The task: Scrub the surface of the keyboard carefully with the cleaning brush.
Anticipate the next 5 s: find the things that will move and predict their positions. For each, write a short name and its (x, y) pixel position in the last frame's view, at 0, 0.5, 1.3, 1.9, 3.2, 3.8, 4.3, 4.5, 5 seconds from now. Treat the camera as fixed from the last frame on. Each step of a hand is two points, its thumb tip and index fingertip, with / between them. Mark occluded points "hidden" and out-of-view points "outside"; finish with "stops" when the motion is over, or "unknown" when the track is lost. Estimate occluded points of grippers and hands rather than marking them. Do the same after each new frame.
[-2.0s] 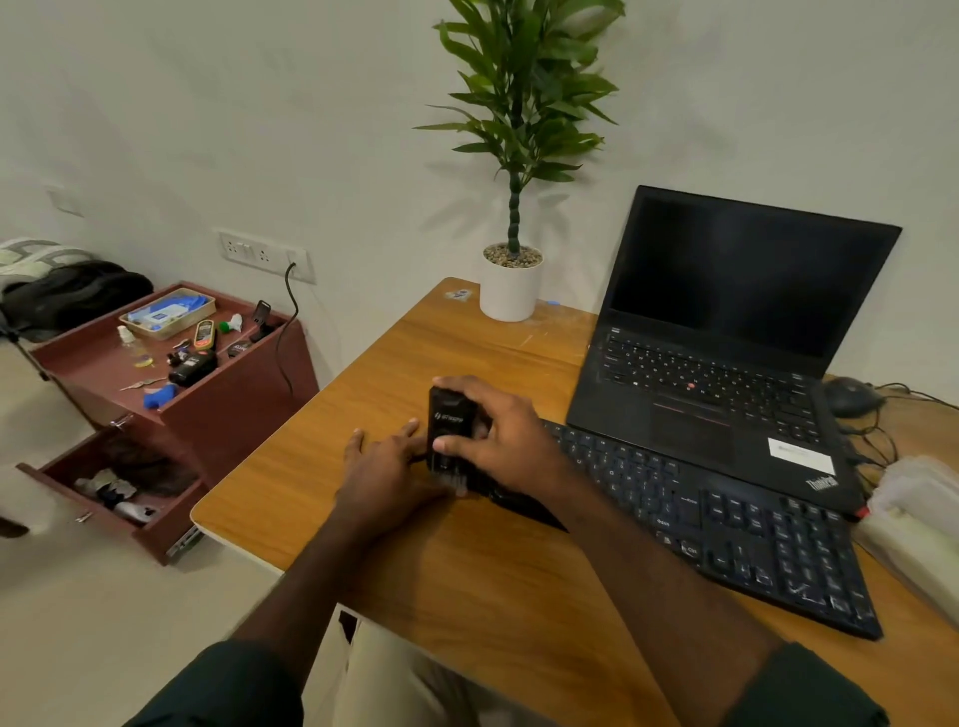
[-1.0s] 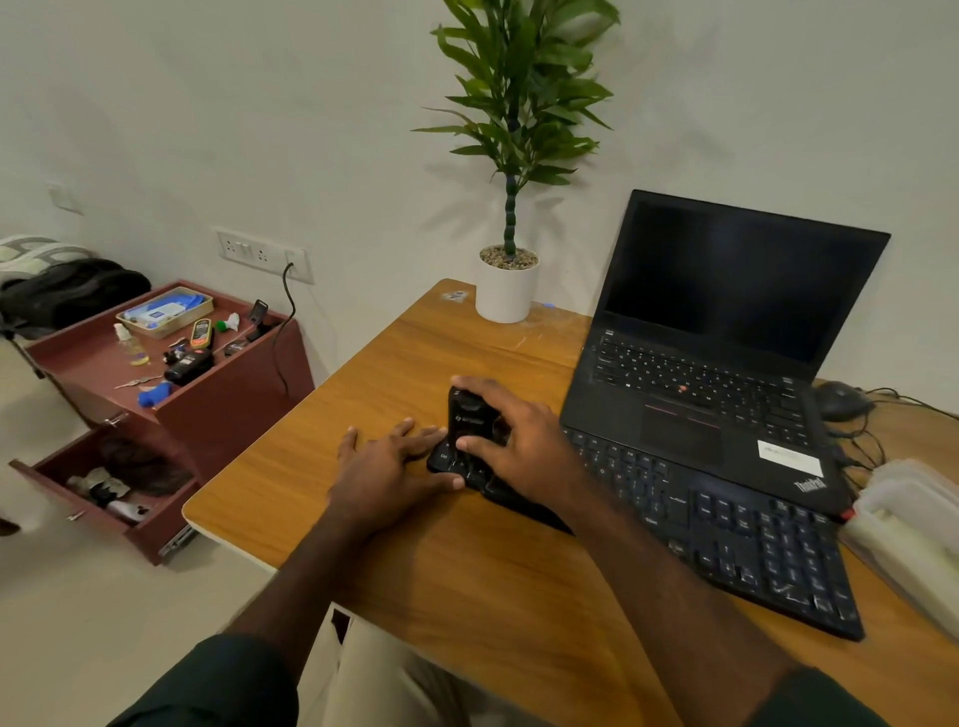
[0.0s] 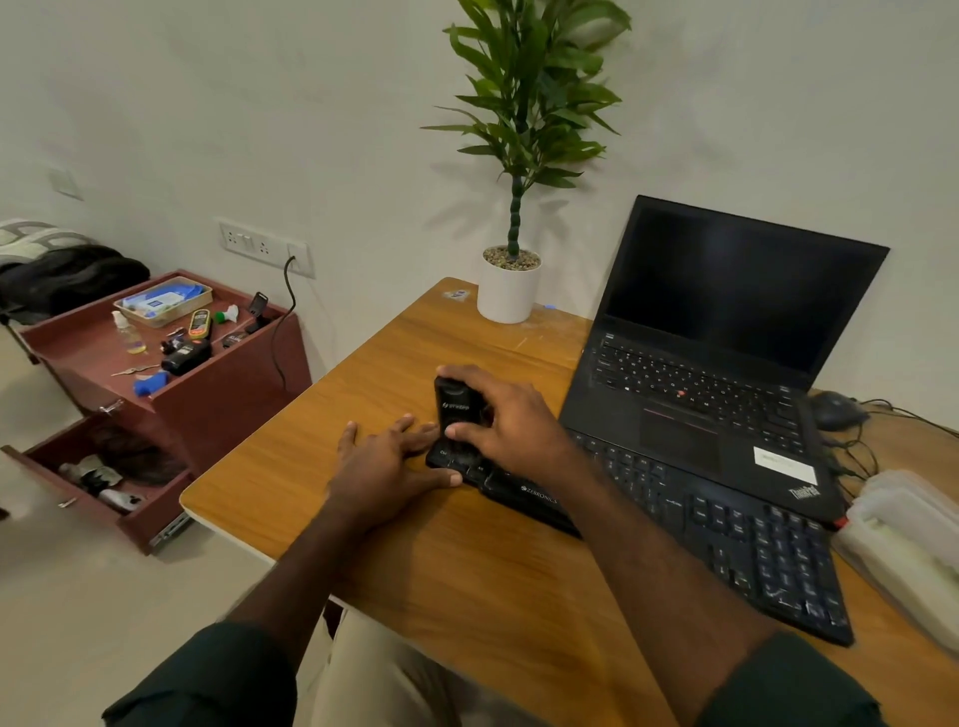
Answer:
black cleaning brush: (460, 417) (482, 439) (501, 424) (571, 441) (595, 468) (584, 466) (528, 444) (560, 466) (550, 456)
right hand: (450, 425)/(441, 365) (471, 442)/(460, 383) (489, 431)/(482, 371) (562, 450)/(549, 386) (581, 476)/(562, 415) (573, 484)/(547, 425) (517, 453)/(509, 387) (545, 476)/(526, 416) (539, 470)/(528, 400)

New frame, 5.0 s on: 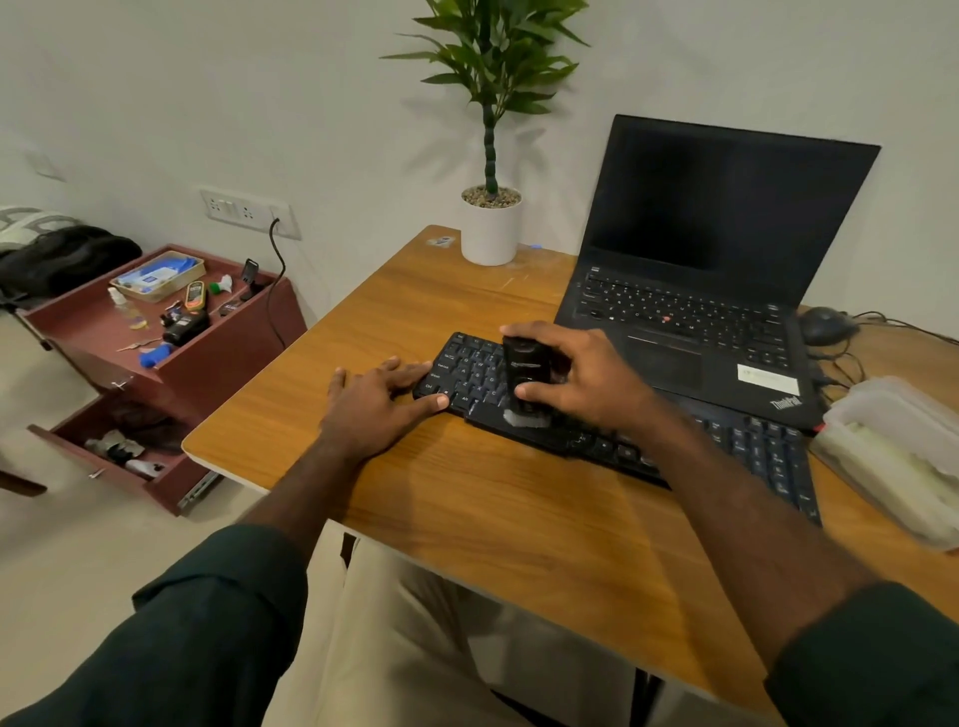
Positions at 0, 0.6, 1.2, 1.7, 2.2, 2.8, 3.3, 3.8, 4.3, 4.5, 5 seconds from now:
black cleaning brush: (526, 379) (555, 388) (642, 415) (637, 415) (582, 396) (654, 414) (686, 418) (608, 400) (760, 396) (741, 404) (707, 416)
left hand: (445, 395)/(427, 359) (445, 395)/(427, 359) (444, 394)/(428, 360) (443, 394)/(427, 361) (443, 395)/(427, 361) (445, 395)/(428, 361) (445, 395)/(429, 361) (444, 393)/(425, 361) (520, 422)/(497, 378) (634, 460)/(608, 393) (635, 459)/(605, 403)
right hand: (517, 393)/(502, 327) (545, 406)/(519, 346) (627, 431)/(607, 365) (624, 430)/(603, 365) (572, 413)/(565, 343) (639, 431)/(635, 363) (669, 441)/(663, 381) (593, 418)/(597, 363) (738, 405)/(773, 335) (713, 406)/(767, 354) (672, 413)/(714, 386)

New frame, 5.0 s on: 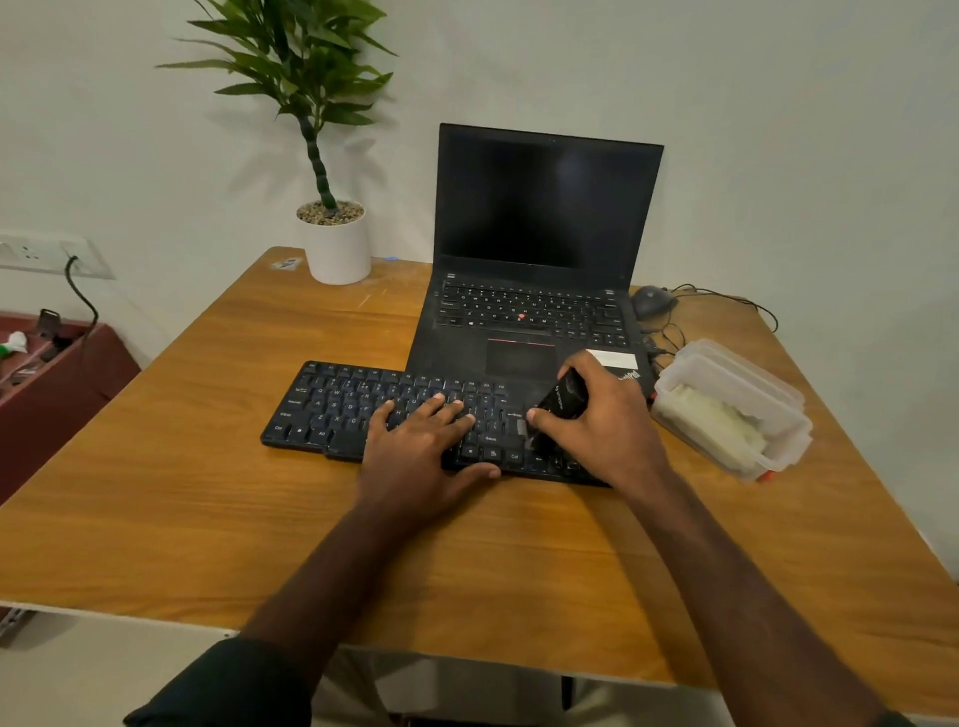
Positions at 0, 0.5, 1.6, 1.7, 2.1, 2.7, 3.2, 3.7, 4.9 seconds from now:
black cleaning brush: (557, 409) (581, 378) (536, 413) (537, 429) (587, 408) (573, 432) (616, 406) (615, 404) (547, 417)
right hand: (527, 412)/(559, 380) (554, 366)/(594, 357) (508, 417)/(531, 388) (507, 430)/(531, 402) (561, 407)/(592, 385) (546, 428)/(567, 404) (591, 404)/(617, 383) (588, 401)/(616, 380) (523, 430)/(534, 405)

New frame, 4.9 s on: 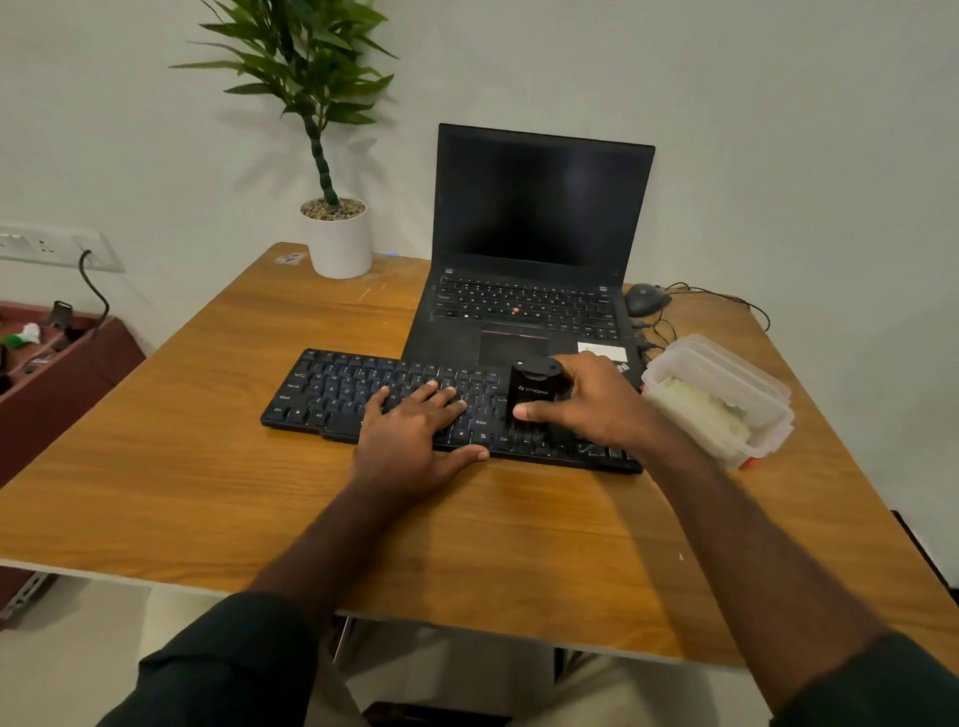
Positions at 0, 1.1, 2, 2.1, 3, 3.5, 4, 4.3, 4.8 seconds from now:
black cleaning brush: (533, 400) (572, 385) (619, 421) (637, 405) (644, 397) (656, 413) (646, 421) (658, 359) (623, 383)
right hand: (509, 412)/(522, 390) (565, 399)/(572, 343) (615, 431)/(598, 372) (634, 414)/(622, 354) (633, 409)/(644, 348) (637, 420)/(659, 364) (628, 419)/(645, 369) (639, 353)/(677, 316) (606, 381)/(623, 337)

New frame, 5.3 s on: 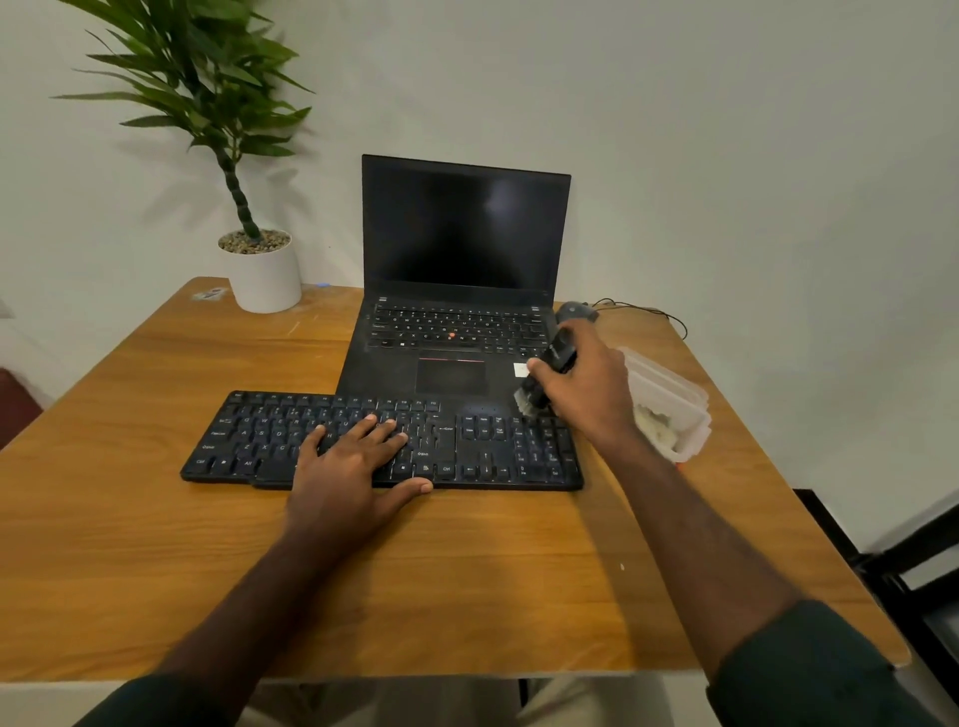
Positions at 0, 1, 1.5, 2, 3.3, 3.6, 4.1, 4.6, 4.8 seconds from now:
black cleaning brush: (548, 370) (528, 381) (533, 438) (542, 387) (563, 441) (579, 382) (563, 396) (618, 430) (597, 449)
right hand: (526, 361)/(553, 329) (511, 368)/(537, 339) (513, 431)/(521, 396) (526, 381)/(540, 339) (542, 431)/(547, 397) (563, 376)/(584, 335) (543, 400)/(552, 359) (599, 418)/(619, 384) (578, 441)/(604, 401)

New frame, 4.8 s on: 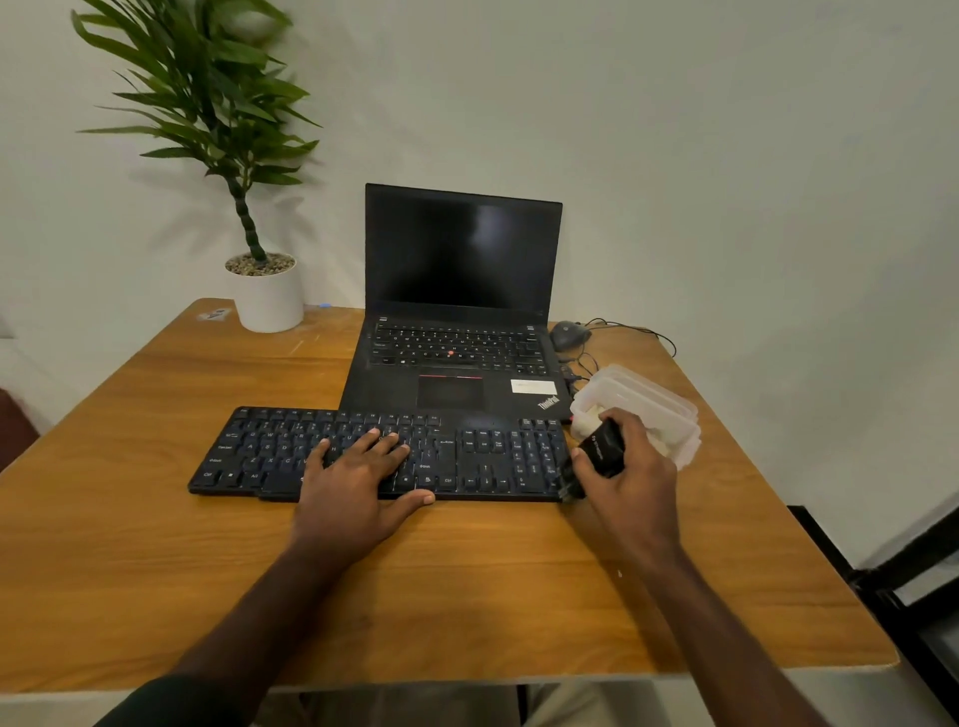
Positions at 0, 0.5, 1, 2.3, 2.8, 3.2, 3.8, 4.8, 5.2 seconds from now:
black cleaning brush: (593, 459) (559, 460) (512, 441) (473, 458) (518, 390) (520, 425) (516, 430) (525, 444) (466, 443)
right hand: (575, 451)/(599, 412) (542, 452)/(563, 411) (500, 433)/(519, 391) (457, 448)/(468, 415) (503, 380)/(523, 347) (504, 414)/(515, 383) (500, 417)/(518, 382) (507, 437)/(514, 402) (449, 442)/(463, 400)

